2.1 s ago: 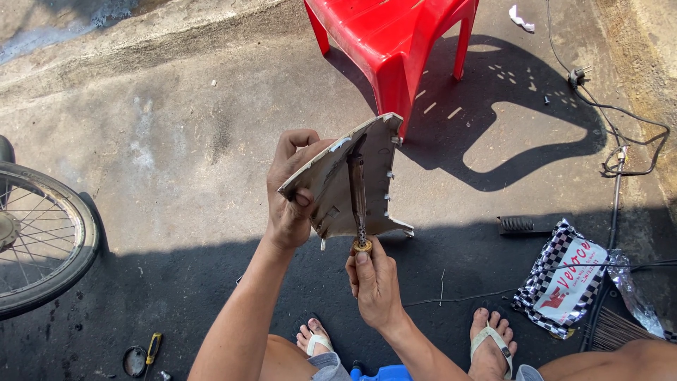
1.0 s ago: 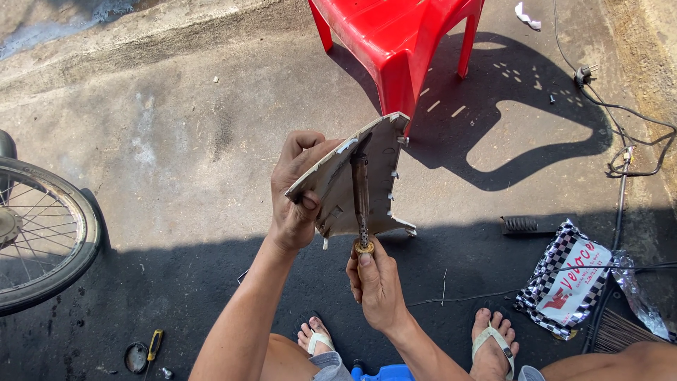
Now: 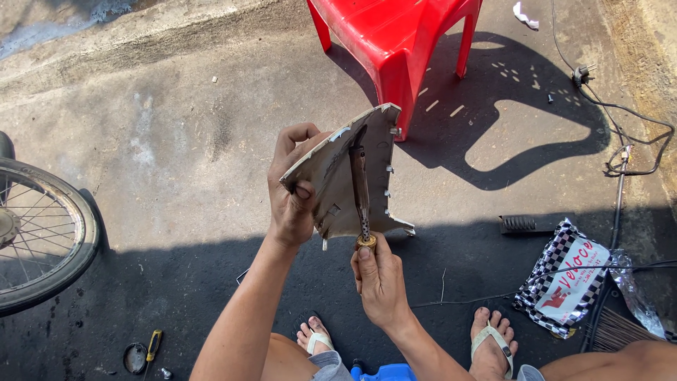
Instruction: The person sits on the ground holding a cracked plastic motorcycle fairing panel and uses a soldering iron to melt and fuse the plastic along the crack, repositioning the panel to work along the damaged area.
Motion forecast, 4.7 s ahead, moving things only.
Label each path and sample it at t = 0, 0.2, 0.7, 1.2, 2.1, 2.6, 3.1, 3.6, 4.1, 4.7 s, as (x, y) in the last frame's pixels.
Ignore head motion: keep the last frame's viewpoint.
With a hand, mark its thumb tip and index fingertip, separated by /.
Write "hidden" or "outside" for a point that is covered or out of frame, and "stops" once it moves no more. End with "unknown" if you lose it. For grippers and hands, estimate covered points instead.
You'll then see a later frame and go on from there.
wooden-handled soldering iron: (363, 203) (360, 204) (359, 203) (355, 204) (362, 201) (361, 202) (367, 198) (367, 197) (386, 192) (473, 91)
left hand: (308, 191)/(337, 139) (310, 193)/(337, 139) (306, 188)/(333, 138) (304, 187)/(333, 139) (309, 192)/(336, 140) (309, 192)/(337, 138) (309, 193)/(336, 140) (308, 194)/(339, 140) (301, 176)/(329, 124) (274, 192)/(345, 146)
right hand: (362, 250)/(351, 250) (360, 251)/(348, 250) (360, 250)/(349, 249) (358, 249)/(349, 250) (363, 246)/(354, 244) (363, 250)/(353, 250) (367, 246)/(355, 247) (367, 245)/(356, 244) (382, 241)/(372, 229) (389, 178)/(436, 160)

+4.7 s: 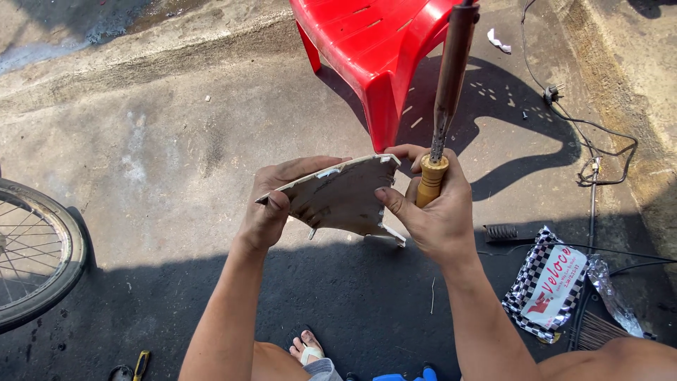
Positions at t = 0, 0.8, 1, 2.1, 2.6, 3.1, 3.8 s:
white plastic fairing panel: (341, 196) (340, 192) (341, 191) (360, 199) (338, 196) (325, 194) (328, 194)
wooden-handled soldering iron: (444, 111) (359, 193) (368, 198) (482, 132) (402, 132) (360, 195) (363, 191)
left hand: (270, 200)/(334, 160) (300, 167)/(293, 120) (302, 172)/(297, 121) (344, 200)/(351, 171) (310, 181)/(327, 124) (279, 169)/(318, 122) (286, 177)/(322, 129)
right hand: (374, 188)/(415, 171) (303, 261)/(342, 230) (308, 262)/(346, 231) (418, 178)/(432, 182) (389, 182)/(387, 186) (370, 232)/(370, 224) (372, 225)/(372, 222)

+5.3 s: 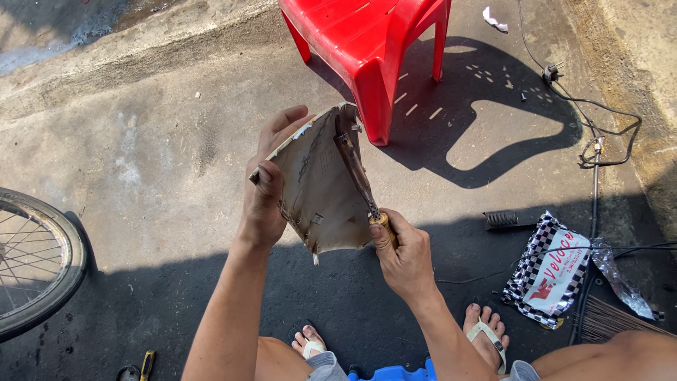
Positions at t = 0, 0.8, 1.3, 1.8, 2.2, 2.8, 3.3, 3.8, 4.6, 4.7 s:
left hand: (267, 167)/(316, 115) (259, 167)/(313, 116) (263, 172)/(315, 118) (265, 170)/(316, 117) (258, 166)/(316, 117) (255, 168)/(312, 119) (262, 170)/(316, 118) (258, 167)/(315, 115) (256, 172)/(301, 132) (260, 171)/(298, 128)

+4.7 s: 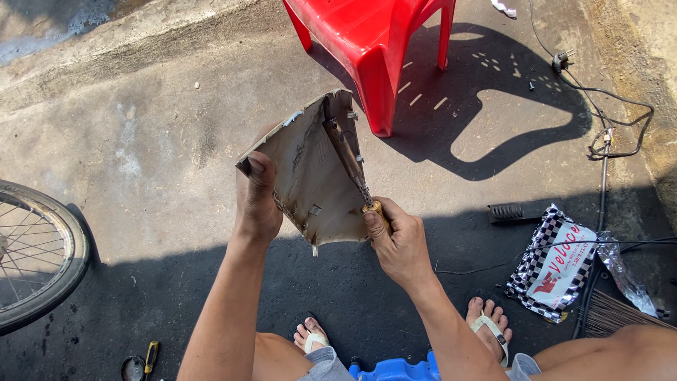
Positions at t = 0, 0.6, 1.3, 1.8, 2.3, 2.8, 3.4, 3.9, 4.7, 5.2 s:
white plastic fairing panel: (314, 171) (317, 167) (322, 165) (321, 167) (322, 166) (321, 166) (322, 167) (326, 166) stops
wooden-handled soldering iron: (353, 170) (361, 169) (356, 174) (362, 170) (361, 170) (357, 172) (355, 173) (362, 169) (358, 173) (367, 169)
left hand: (260, 167)/(298, 123) (266, 165)/(287, 153) (279, 171)/(303, 118) (287, 157)/(299, 137) (291, 150)/(304, 144) (290, 147)/(292, 172) (288, 153)/(288, 180) (291, 151)/(293, 176) (296, 156)/(298, 175) (294, 159)/(296, 177)

